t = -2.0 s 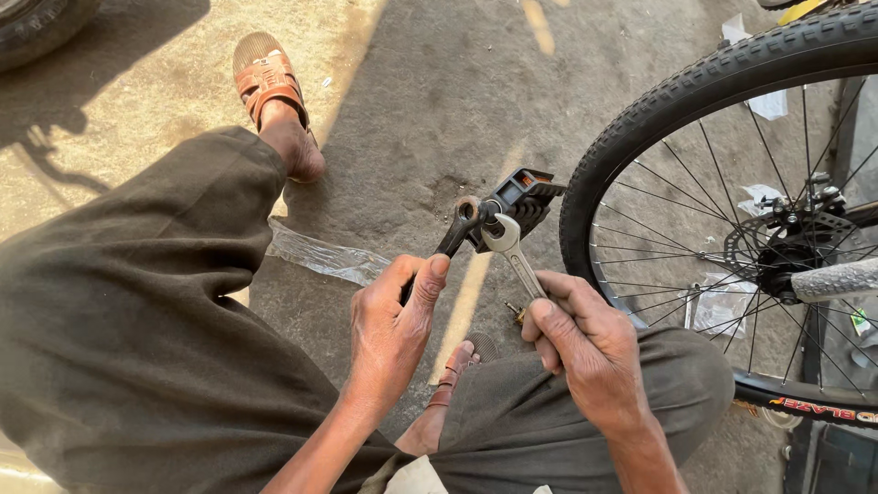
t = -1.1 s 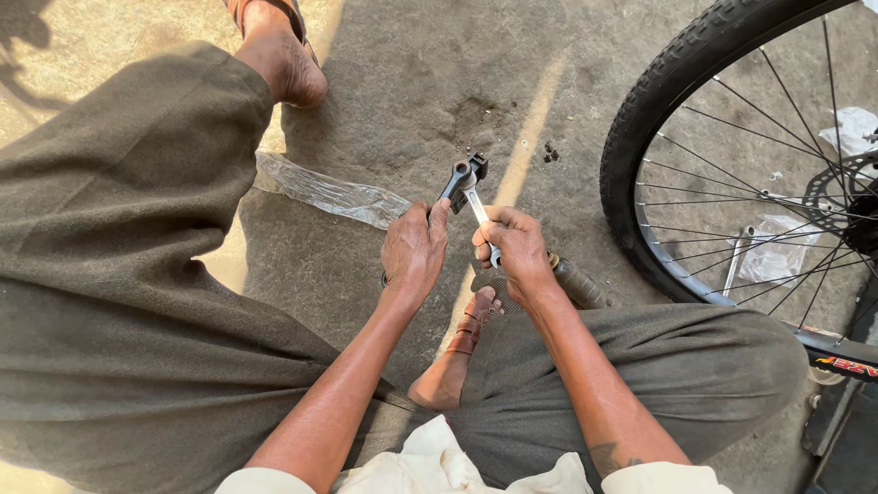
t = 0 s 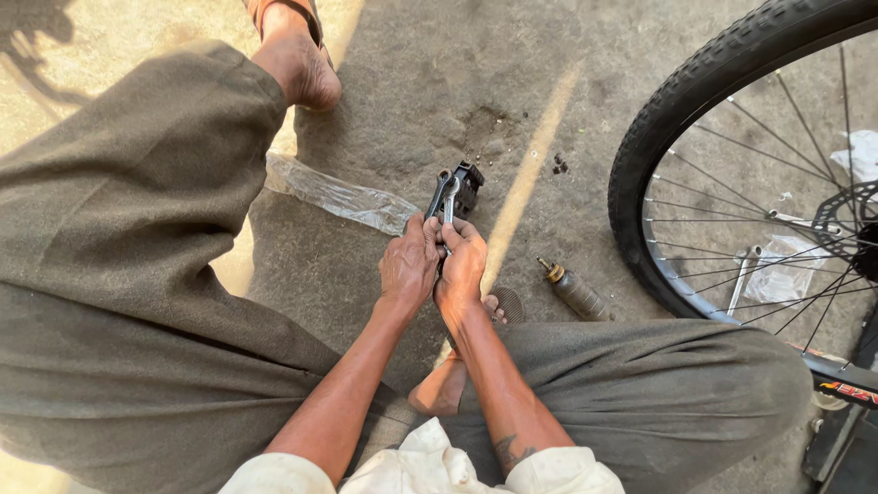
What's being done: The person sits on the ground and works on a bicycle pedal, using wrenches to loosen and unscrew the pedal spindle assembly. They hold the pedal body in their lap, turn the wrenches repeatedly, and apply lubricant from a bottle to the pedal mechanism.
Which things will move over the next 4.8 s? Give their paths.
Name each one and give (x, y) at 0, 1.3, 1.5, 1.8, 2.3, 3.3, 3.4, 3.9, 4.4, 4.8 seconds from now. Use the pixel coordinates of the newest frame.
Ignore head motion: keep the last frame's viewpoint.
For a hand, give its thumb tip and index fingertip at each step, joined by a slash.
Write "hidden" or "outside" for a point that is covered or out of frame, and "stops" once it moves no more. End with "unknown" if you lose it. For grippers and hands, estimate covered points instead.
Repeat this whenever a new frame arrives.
black crank arm with pedal: (454, 188) (618, 126) (628, 159) (622, 219) (564, 175) (594, 208) (594, 199) (646, 102) (673, 229) (578, 157)
silver open-ended wrench: (449, 213) (558, 157) (569, 158) (595, 161) (494, 268) (558, 262) (555, 257) (573, 169) (603, 163) (546, 308)
left hand: (435, 219)/(425, 219) (512, 194)/(506, 251) (521, 222)/(509, 280) (514, 277)/(498, 323) (481, 251)/(458, 265) (509, 291)/(490, 314) (498, 284)/(487, 311) (497, 261)/(501, 301) (535, 328)/(513, 357) (465, 267)/(420, 286)
right hand: (448, 221)/(440, 217) (536, 141)/(528, 132) (553, 111)/(545, 103) (583, 45)/(576, 25) (493, 298)/(489, 273) (532, 286)/(518, 276) (537, 280)/(523, 270) (544, 190)/(540, 179) (607, 32)/(594, 6) (564, 361)/(545, 307)

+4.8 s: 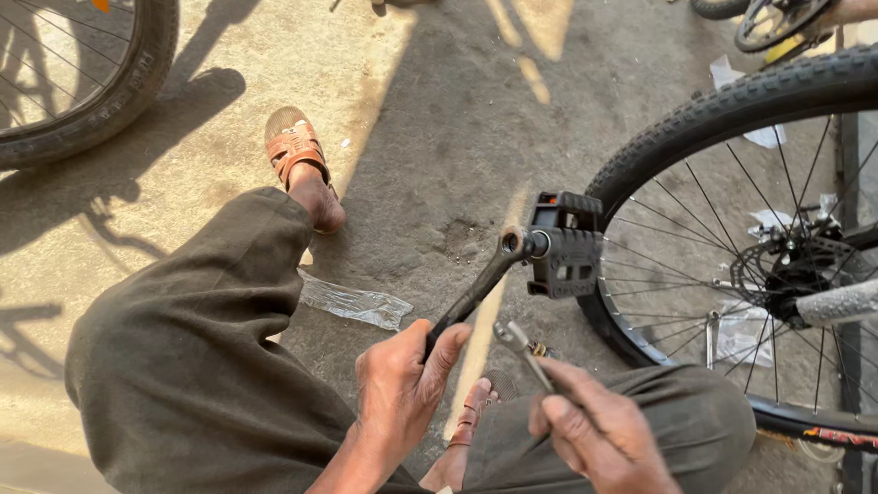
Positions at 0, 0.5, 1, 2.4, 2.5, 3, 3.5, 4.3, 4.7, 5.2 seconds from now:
black crank arm with pedal: (535, 247) (529, 254) (527, 259) (558, 262) (548, 256) (563, 208) (516, 189) (519, 182) (553, 222) (542, 259)
silver open-ended wrench: (534, 365) (573, 315) (530, 308) (578, 327) (567, 318) (531, 248) (495, 223) (490, 165) (479, 223) (590, 376)
left hand: (466, 331)/(432, 353) (463, 344)/(426, 368) (468, 333)/(447, 379) (481, 344)/(429, 363) (480, 337)/(430, 363) (487, 281)/(481, 345) (466, 271)/(474, 325) (451, 284)/(457, 358) (464, 315)/(458, 372) (457, 342)/(436, 356)
right hand: (554, 407)/(533, 366) (603, 344)/(566, 304) (528, 334)/(516, 310) (573, 357)/(542, 344) (558, 351)/(533, 339) (514, 275)/(504, 270) (469, 254)/(456, 244) (485, 133)/(480, 116) (436, 187)/(424, 182) (597, 424)/(578, 372)

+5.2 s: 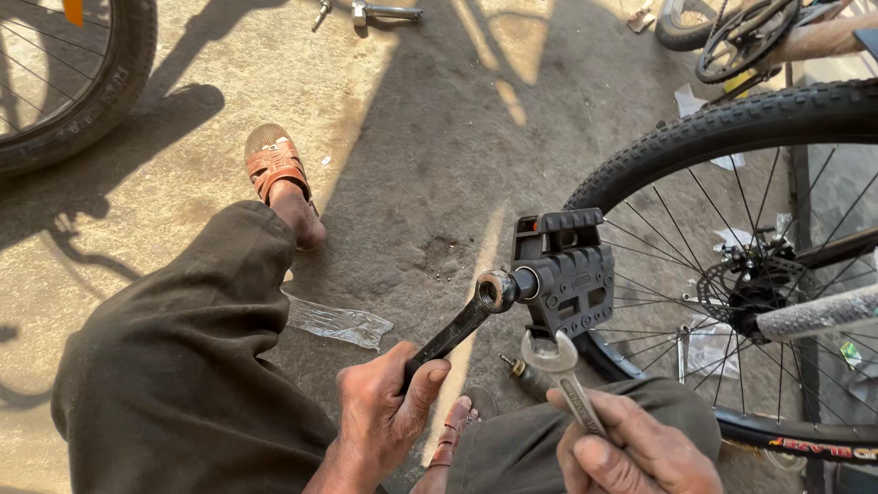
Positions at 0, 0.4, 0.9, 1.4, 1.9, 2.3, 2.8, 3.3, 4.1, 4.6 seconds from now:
black crank arm with pedal: (527, 281) (552, 317) (516, 277) (521, 247) (520, 246) (525, 271) (539, 262) (471, 199) (484, 114) (494, 196)
silver open-ended wrench: (575, 395) (602, 384) (496, 315) (497, 224) (511, 374) (566, 339) (514, 296) (455, 238) (458, 164) (467, 233)
left hand: (446, 365)/(424, 378) (465, 389)/(407, 400) (457, 339)/(450, 395) (452, 341)/(444, 416) (448, 328)/(430, 363) (456, 351)/(415, 375) (474, 321)/(474, 367) (427, 276)/(432, 335) (467, 233)/(437, 285) (441, 266)/(429, 321)
right hand: (583, 443)/(563, 392) (625, 411)/(586, 392) (474, 345)/(464, 342) (495, 163)/(493, 141) (510, 411)/(491, 382) (586, 369)/(547, 353) (498, 317)/(487, 314) (437, 263)/(425, 265) (434, 185)/(425, 185) (448, 254)/(441, 262)

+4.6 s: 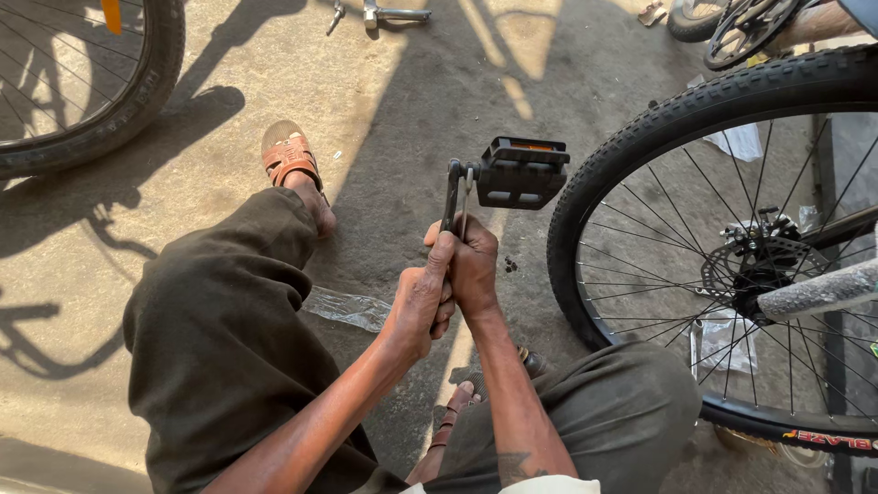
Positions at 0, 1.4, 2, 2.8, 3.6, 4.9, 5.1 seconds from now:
black crank arm with pedal: (486, 174) (538, 233) (554, 311) (492, 376) (413, 137) (456, 165) (461, 164)
silver open-ended wrench: (464, 213) (574, 338) (587, 370) (524, 411) (633, 353) (573, 179) (568, 169)
grimy lubricant bottle with nozzle: (531, 364) (531, 364) (531, 364) hidden hidden (558, 157) (555, 147)
left hand: (436, 241)/(426, 295) (433, 298)/(408, 310) (444, 319)/(409, 334) (430, 467)/outside (388, 210)/(365, 266) (460, 200)/(449, 242) (467, 202)/(458, 242)
right hand: (445, 233)/(439, 241) (592, 373)/(571, 350) (588, 388)/(562, 396) (533, 435)/(515, 452) (615, 356)/(614, 347) (576, 194)/(595, 153) (585, 177)/(595, 138)

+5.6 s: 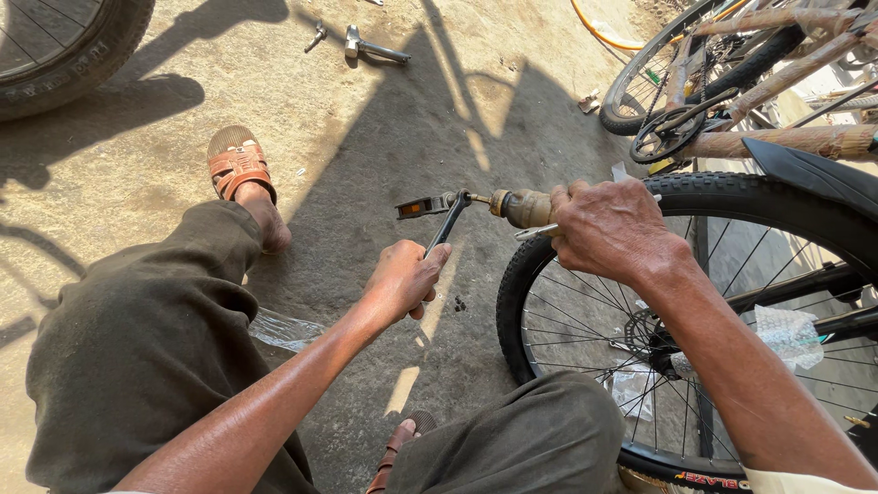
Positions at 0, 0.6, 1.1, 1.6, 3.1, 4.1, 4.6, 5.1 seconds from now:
black crank arm with pedal: (446, 207) (450, 212) (449, 211) (456, 200) (451, 210) (468, 208) (490, 206) (485, 227)
silver open-ended wrench: (540, 231) (548, 228) (548, 231) (557, 243) hidden (481, 274) (488, 243) (492, 270)
grimy lubricant bottle with nozzle: (532, 209) (537, 206) (539, 208) (548, 217) hidden hidden hidden hidden
left hand: (445, 246)/(432, 284) (449, 252)/(433, 291) (452, 260)/(432, 285) (454, 253)/(427, 282) (444, 252)/(430, 257) (424, 299)/(433, 292) (443, 306)/(451, 299) (477, 316)/(474, 294)
right hand: (566, 230)/(574, 207) (578, 224)/(582, 201) (576, 226)/(579, 201) (568, 257)/(586, 224) (513, 425)/(514, 440) (483, 296)/(483, 267) (485, 259)/(474, 237) (494, 263)/(482, 245)

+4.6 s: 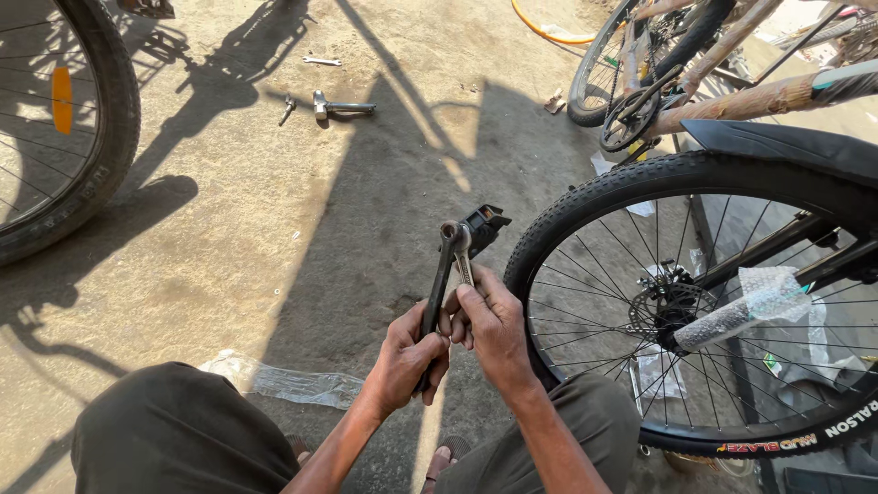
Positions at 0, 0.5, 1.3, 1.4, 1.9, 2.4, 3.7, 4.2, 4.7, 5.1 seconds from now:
black crank arm with pedal: (461, 236) (463, 255) (455, 273) (436, 291) (401, 361) (400, 380) (443, 275) (447, 268) (446, 275) (447, 295)
silver open-ended wrench: (466, 270) (479, 292) (448, 295) (428, 307) (395, 365) (391, 380) (399, 314) (493, 339) (473, 312) (465, 350)
left hand: (439, 337)/(446, 328) (473, 338)/(466, 318) (415, 326)/(420, 372) (405, 339)/(411, 384) (379, 371)/(381, 422) (376, 399)/(378, 450) (396, 330)/(401, 376) (393, 330)/(382, 353) (397, 335)/(372, 361) (404, 344)/(392, 375)
right hand: (466, 285)/(454, 268) (478, 286)/(465, 271) (442, 306)/(438, 319) (423, 321)/(422, 336) (388, 362)/(383, 374) (390, 372)/(387, 389) (374, 325)/(372, 321) (503, 367)/(509, 331) (483, 333)/(473, 312) (477, 371)/(465, 357)

